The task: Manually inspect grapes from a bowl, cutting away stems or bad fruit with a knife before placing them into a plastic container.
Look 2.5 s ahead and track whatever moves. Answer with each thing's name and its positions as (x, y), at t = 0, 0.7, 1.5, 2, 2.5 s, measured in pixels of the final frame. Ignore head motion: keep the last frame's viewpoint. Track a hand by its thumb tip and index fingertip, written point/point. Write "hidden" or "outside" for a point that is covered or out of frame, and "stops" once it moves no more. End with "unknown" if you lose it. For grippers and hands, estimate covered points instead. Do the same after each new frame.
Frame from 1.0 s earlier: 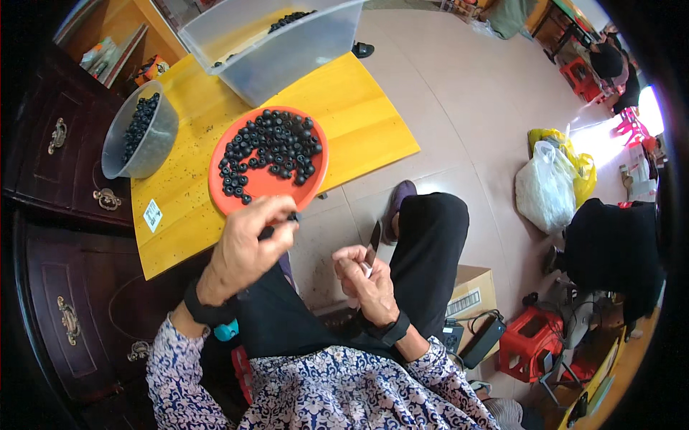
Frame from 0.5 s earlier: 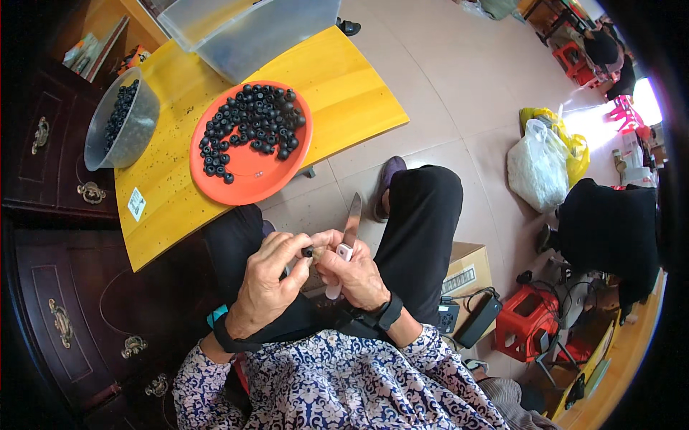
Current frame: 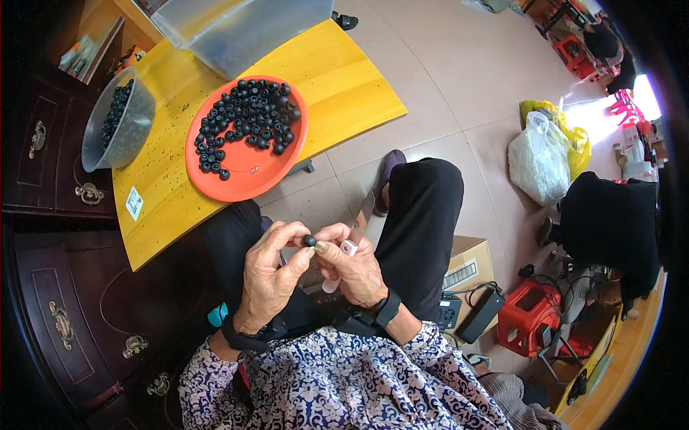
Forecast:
white-handled paring knife: (352, 241) (354, 242) (339, 253) (322, 256) (321, 254)
right hand: (319, 241)/(314, 239) (320, 241)/(308, 237) (328, 249)/(326, 243) stops

